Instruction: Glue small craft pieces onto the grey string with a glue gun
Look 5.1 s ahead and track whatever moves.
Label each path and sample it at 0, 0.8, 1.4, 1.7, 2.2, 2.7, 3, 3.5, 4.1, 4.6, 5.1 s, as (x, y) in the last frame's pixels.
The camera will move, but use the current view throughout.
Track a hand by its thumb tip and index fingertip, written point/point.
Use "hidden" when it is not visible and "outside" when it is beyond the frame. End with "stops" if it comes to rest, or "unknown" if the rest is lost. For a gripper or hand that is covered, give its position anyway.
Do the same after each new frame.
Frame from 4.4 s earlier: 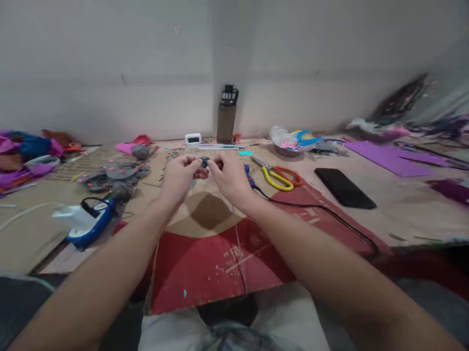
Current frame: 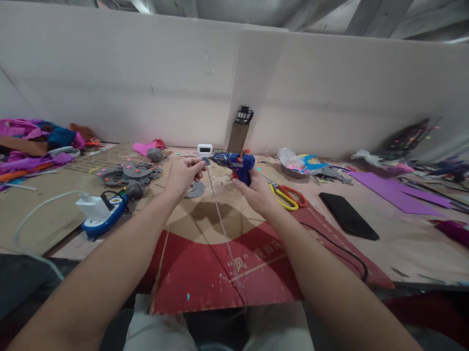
blue hot glue gun: (232, 168) (234, 167) (235, 167) (236, 166) (235, 166) (242, 176) (244, 180) (260, 184) stops
small grey-blue craft piece: (206, 162) (207, 163) (206, 163) (207, 163) (207, 162) (204, 160) (209, 162) (219, 170) (222, 174) (224, 178) (222, 180)
grey string: (223, 226) (224, 229) (224, 230) (224, 230) (224, 229) (223, 228) (225, 231) (238, 240) (247, 238) (247, 241) (248, 242)
left hand: (206, 163)/(206, 169) (207, 164)/(207, 170) (207, 163)/(206, 170) (206, 163)/(206, 169) (206, 163)/(207, 169) (203, 162)/(202, 165) (208, 165)/(208, 166) (217, 172)/(218, 172) (224, 176)/(219, 178) (225, 179)/(221, 179) (222, 182)/(220, 183)

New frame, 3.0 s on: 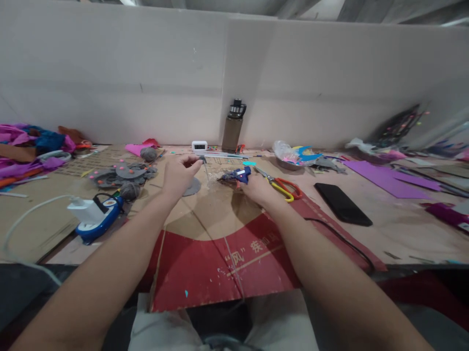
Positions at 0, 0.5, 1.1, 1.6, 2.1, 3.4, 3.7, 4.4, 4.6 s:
blue hot glue gun: (239, 175) (254, 179) stops
small grey-blue craft piece: (202, 159) (213, 166) (216, 171) (218, 174) (216, 177) (217, 179) (214, 173) (204, 164) (203, 164)
grey string: (222, 227) (234, 235) (243, 233) (244, 235) (244, 237) (244, 238) (241, 238) (231, 229) (228, 227)
left hand: (201, 162)/(202, 163) (211, 168)/(212, 168) (218, 172)/(214, 174) (219, 175)/(215, 176) (216, 179)/(214, 180) (216, 179)/(216, 181) (215, 172)/(212, 175) (205, 165)/(200, 164) (204, 165)/(199, 165)
right hand: (240, 182)/(246, 180) (215, 170)/(218, 169) (220, 171)/(220, 172) (222, 171)/(225, 176) (220, 174)/(219, 178) (221, 175)/(220, 176) (220, 177)/(221, 180) (218, 183)/(219, 186) (217, 185)/(216, 187)

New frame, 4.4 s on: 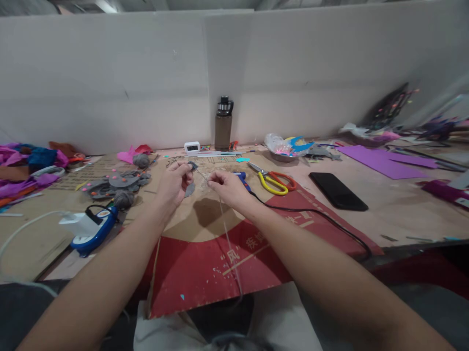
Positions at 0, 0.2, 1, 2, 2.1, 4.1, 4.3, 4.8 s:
blue hot glue gun: (240, 176) (240, 176) (240, 176) (240, 176) (240, 176) (240, 176) (240, 176) (230, 178)
small grey-blue craft piece: (193, 167) (192, 166) (205, 173) (196, 167) (194, 166) (186, 161) stops
grey string: (226, 228) (223, 227) (228, 233) (224, 231) (224, 230) (210, 227) (213, 225) (215, 227)
left hand: (193, 167)/(189, 167) (193, 167)/(188, 168) (207, 173)/(202, 173) (197, 167)/(194, 169) (195, 165)/(193, 168) (189, 163)/(185, 166) stops
right hand: (210, 184)/(210, 187) (209, 186)/(209, 188) (208, 176)/(209, 177) (205, 182)/(205, 186) (208, 179)/(206, 184) (238, 311)/(213, 314) (220, 219)/(224, 225) (234, 187)/(238, 188)

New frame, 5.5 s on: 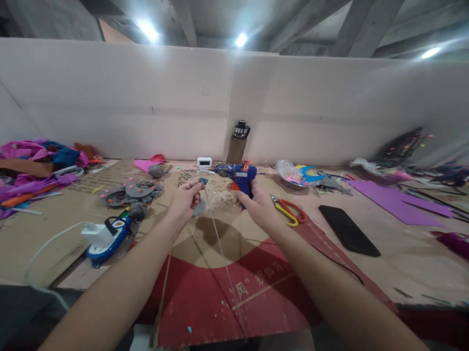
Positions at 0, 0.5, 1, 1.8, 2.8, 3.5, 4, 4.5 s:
blue hot glue gun: (240, 175) (234, 189) (232, 190) (233, 190) (253, 201) stops
small grey-blue craft piece: (204, 181) (204, 184) (205, 184) (204, 183) (209, 187) stops
grey string: (221, 246) (223, 251) (223, 249) (223, 250) (224, 252) (239, 264) stops
left hand: (206, 183)/(201, 185) (208, 185)/(202, 187) (209, 186)/(205, 189) (207, 185)/(203, 188) (207, 190)/(208, 190) (216, 190)/(215, 188) (216, 189)/(214, 190) (214, 189)/(212, 190)
right hand: (239, 191)/(237, 186) (237, 204)/(232, 193) (236, 204)/(230, 194) (237, 205)/(231, 193) (219, 197)/(226, 192) (219, 188)/(220, 194) (218, 189)/(221, 199) (216, 190)/(218, 199)

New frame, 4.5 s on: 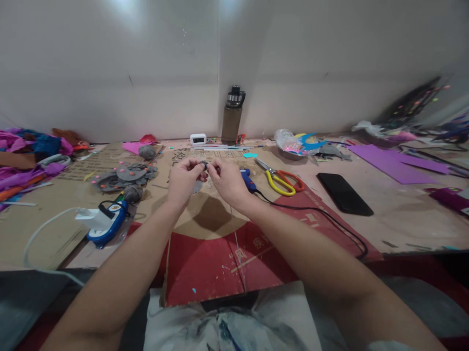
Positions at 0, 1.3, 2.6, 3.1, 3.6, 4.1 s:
blue hot glue gun: (245, 175) (245, 175) (245, 175) (245, 175) (235, 175) (237, 159)
small grey-blue craft piece: (204, 165) (208, 172) (211, 175) (206, 168) (194, 156) (192, 155)
grey string: (235, 234) (241, 235) (244, 235) (240, 232) (217, 225) (215, 225)
left hand: (206, 165)/(204, 166) (212, 170)/(209, 173) (211, 176)/(210, 177) (206, 168)/(204, 169) (194, 156)/(191, 159) (192, 156)/(189, 160)
right hand: (209, 165)/(211, 175) (213, 169)/(214, 175) (216, 173)/(215, 173) (212, 173)/(213, 179) (237, 172)/(242, 175) (238, 173)/(236, 168)

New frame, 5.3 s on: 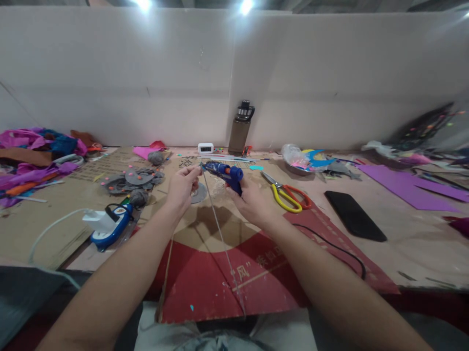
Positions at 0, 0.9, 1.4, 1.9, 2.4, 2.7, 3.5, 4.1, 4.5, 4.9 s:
blue hot glue gun: (228, 174) (227, 175) (227, 174) (239, 180) (250, 186) stops
small grey-blue craft piece: (202, 168) (201, 168) (202, 168) (201, 166) (210, 170) (211, 170) (217, 174) (217, 176) (216, 177) (211, 173)
grey string: (221, 236) (221, 237) (222, 237) (220, 238) (225, 238) (237, 248) stops
left hand: (203, 168)/(200, 172) (202, 167)/(199, 171) (203, 168)/(200, 173) (200, 167)/(199, 168) (207, 172)/(207, 172) (211, 171)/(209, 172) (218, 176)/(218, 175) (220, 176)/(216, 177) (219, 176)/(215, 179) (212, 173)/(210, 175)

